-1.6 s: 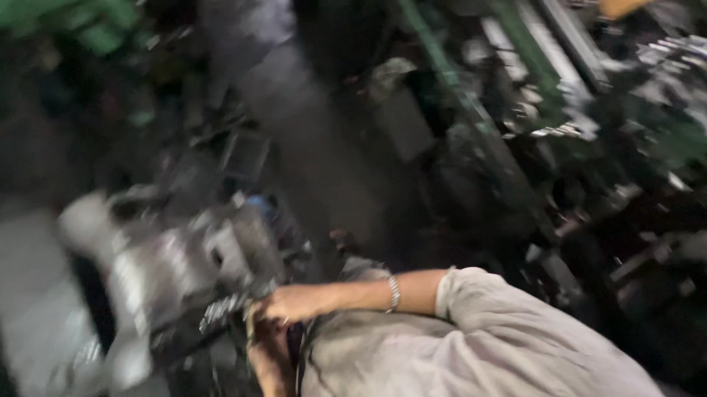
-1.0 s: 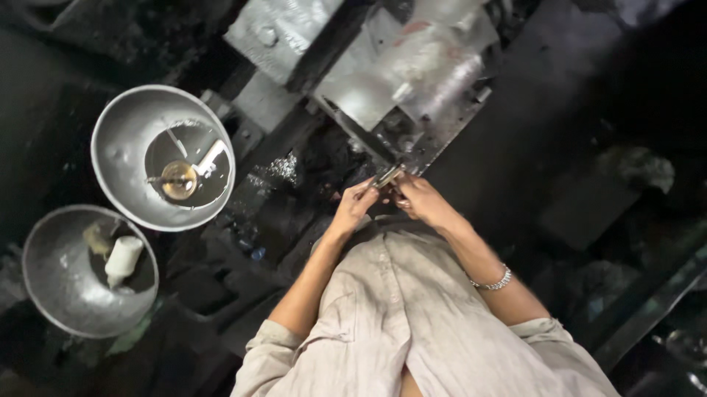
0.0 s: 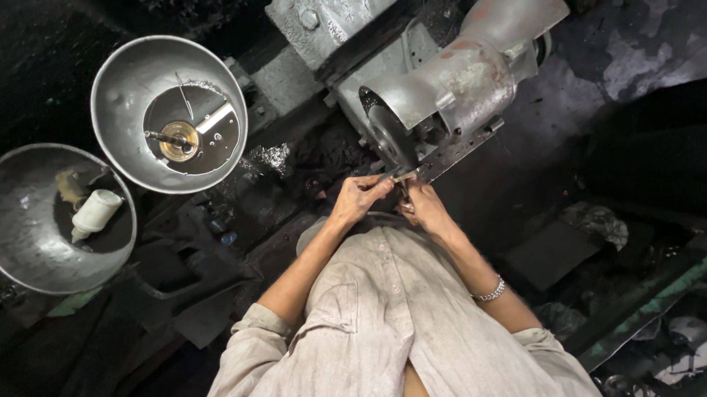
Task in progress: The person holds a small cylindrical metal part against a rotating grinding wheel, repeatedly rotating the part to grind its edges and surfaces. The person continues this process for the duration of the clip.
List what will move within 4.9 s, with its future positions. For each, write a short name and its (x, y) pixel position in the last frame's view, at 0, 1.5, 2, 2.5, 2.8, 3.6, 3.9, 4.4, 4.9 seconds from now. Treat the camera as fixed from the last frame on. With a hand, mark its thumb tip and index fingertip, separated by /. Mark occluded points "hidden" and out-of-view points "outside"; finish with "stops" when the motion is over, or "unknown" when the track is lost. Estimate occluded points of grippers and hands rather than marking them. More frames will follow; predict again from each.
steel crankshaft half (disc with shaft): (402, 176) (425, 185) (425, 173) (435, 179) (432, 179) (423, 178) (424, 183) (411, 181) (420, 188)
left hand: (388, 184)/(389, 179) (404, 189)/(409, 180) (408, 172)/(410, 163) (411, 178)/(415, 165) (406, 175)/(408, 158) (396, 177)/(390, 157) (399, 188)/(395, 161) (389, 199)/(378, 174) (395, 185)/(406, 178)
right hand: (413, 175)/(398, 199) (433, 191)/(423, 172) (437, 175)/(425, 161) (437, 183)/(433, 161) (437, 181)/(437, 158) (428, 178)/(428, 159) (433, 184)/(434, 160) (417, 191)/(411, 175) (433, 194)/(422, 173)

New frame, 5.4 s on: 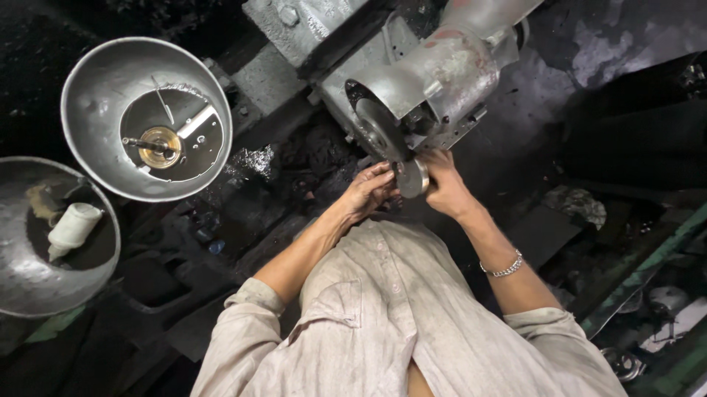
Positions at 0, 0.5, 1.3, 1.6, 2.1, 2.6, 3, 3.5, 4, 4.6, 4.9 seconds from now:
steel crankshaft half (disc with shaft): (412, 179) (416, 187) (409, 179) (401, 172) (415, 209) (404, 176) (384, 166) (384, 168) (426, 207) (392, 176) (395, 172)
left hand: (390, 173)/(399, 166) (392, 179)/(402, 173) (388, 178)/(397, 184) (383, 174)/(393, 178) (402, 211)/(413, 185) (384, 179)/(394, 179) (364, 161)/(379, 173) (365, 166)/(376, 176) (400, 219)/(415, 184) (380, 183)/(387, 178) (382, 178)/(388, 176)
right hand: (421, 182)/(410, 165) (417, 195)/(418, 174) (406, 189)/(396, 187) (402, 184)/(391, 183) (400, 210)/(390, 196) (400, 184)/(386, 179) (383, 176)/(374, 170) (382, 177)/(372, 172) (421, 217)/(404, 200) (401, 172)/(391, 188) (402, 168)/(390, 182)

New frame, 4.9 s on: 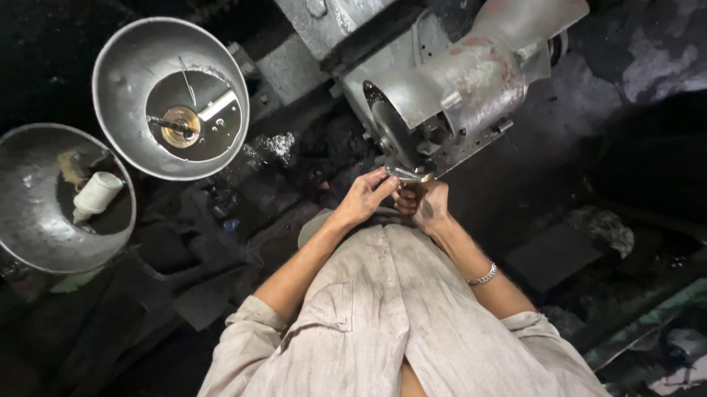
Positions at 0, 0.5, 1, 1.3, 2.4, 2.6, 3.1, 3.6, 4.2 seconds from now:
steel crankshaft half (disc with shaft): (409, 175) (408, 174) (407, 168) (404, 177) (390, 181) (385, 191) (384, 182) (384, 179) (386, 176)
left hand: (394, 180)/(401, 179) (392, 183)/(401, 174) (391, 170)/(401, 161) (387, 187)/(394, 164) (370, 209)/(374, 165) (365, 220)/(375, 177) (363, 197)/(381, 185) (377, 197)/(376, 179) (386, 182)/(381, 177)
right hand: (416, 173)/(402, 185) (413, 173)/(402, 189) (406, 168)/(394, 175) (410, 177)/(392, 186) (402, 173)/(383, 172) (395, 196)/(382, 190) (392, 186)/(387, 201) (398, 177)/(390, 198) (403, 175)/(397, 189)

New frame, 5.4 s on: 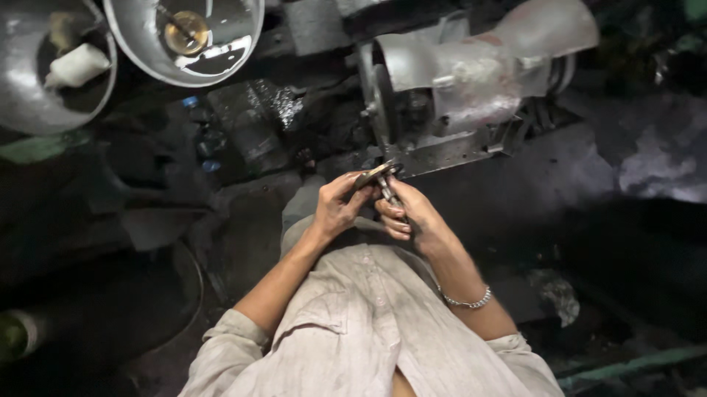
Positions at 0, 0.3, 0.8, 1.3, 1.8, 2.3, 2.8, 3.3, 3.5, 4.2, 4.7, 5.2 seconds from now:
steel crankshaft half (disc with shaft): (377, 174) (365, 162) (366, 154) (370, 154) (372, 166) (367, 151) (376, 152) (364, 163) (369, 155) (371, 153) (378, 156) (369, 153)
left hand: (369, 188)/(370, 173) (360, 175)/(360, 161) (359, 161)/(356, 153) (371, 154)/(361, 153) (367, 173)/(368, 158) (355, 164)/(360, 149) (371, 152)/(370, 147) (352, 179)/(359, 158) (357, 170)/(362, 156) (365, 158)/(369, 147) (376, 156)/(376, 147) (357, 169)/(362, 156)
right hand: (394, 176)/(381, 199) (383, 163)/(373, 183) (382, 159)/(366, 179) (383, 161)/(379, 182) (382, 172)/(369, 184) (381, 159)/(366, 176) (387, 160)/(376, 174) (379, 168)/(365, 188) (383, 165)/(366, 179) (383, 164)/(370, 178) (383, 169)/(377, 179) (382, 161)/(368, 179)

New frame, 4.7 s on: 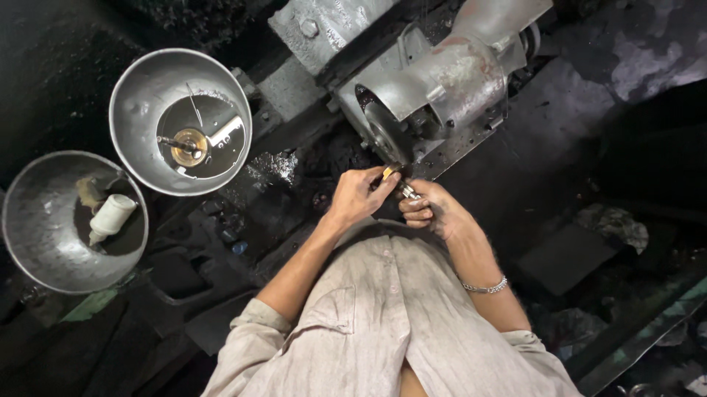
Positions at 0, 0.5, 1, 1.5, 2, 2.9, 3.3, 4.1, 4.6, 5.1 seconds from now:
steel crankshaft half (disc with shaft): (395, 176) (385, 178) (392, 177) (397, 182) (385, 181) (392, 182) (385, 184) (392, 178) (394, 191) (381, 175)
left hand: (396, 177)/(391, 170) (382, 196)/(381, 182) (390, 183)/(390, 171) (396, 189)/(396, 175) (384, 192)/(383, 178) (389, 192)/(389, 177) (383, 198)/(382, 185) (395, 177)/(392, 177) (392, 200)/(390, 185) (378, 190)/(374, 183)
right hand: (404, 185)/(404, 197) (400, 179)/(395, 200) (406, 176)/(402, 197) (411, 183)/(403, 205) (402, 180)/(396, 201) (401, 192)/(401, 208) (403, 186)/(393, 207) (410, 179)/(405, 197) (410, 191)/(402, 212) (398, 176)/(393, 197)

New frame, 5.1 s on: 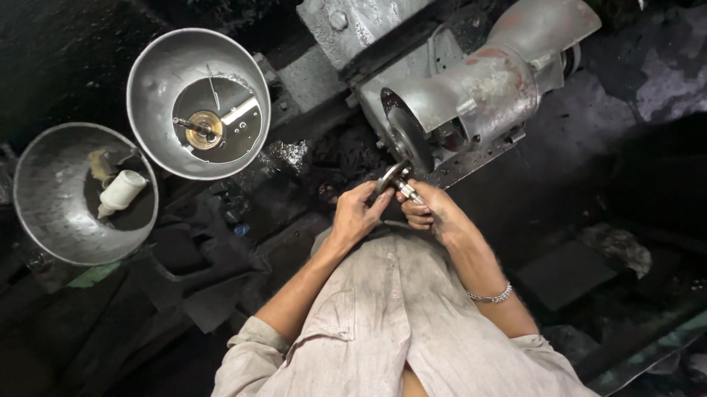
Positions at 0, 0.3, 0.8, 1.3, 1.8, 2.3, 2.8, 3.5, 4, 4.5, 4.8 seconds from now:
steel crankshaft half (disc with shaft): (394, 178) (395, 175) (405, 178) (421, 183) (401, 183) (397, 184) (397, 175) (406, 177) (423, 186) (399, 181) (397, 178)
left hand: (390, 193)/(386, 186) (393, 185)/(387, 178) (404, 182)/(398, 175) (417, 193)/(414, 179) (395, 201)/(395, 185) (392, 195)/(391, 180) (393, 182)/(393, 169) (409, 176)/(400, 173) (416, 200)/(413, 181) (393, 203)/(394, 192) (394, 196)/(393, 184)
right hand: (412, 180)/(404, 201) (413, 177)/(405, 197) (420, 184)/(412, 202) (434, 193)/(421, 210) (419, 187)/(413, 206) (414, 187)/(405, 207) (411, 181)/(404, 202) (419, 182)/(411, 202) (432, 193)/(421, 212) (414, 186)/(405, 208) (412, 182)/(405, 203)

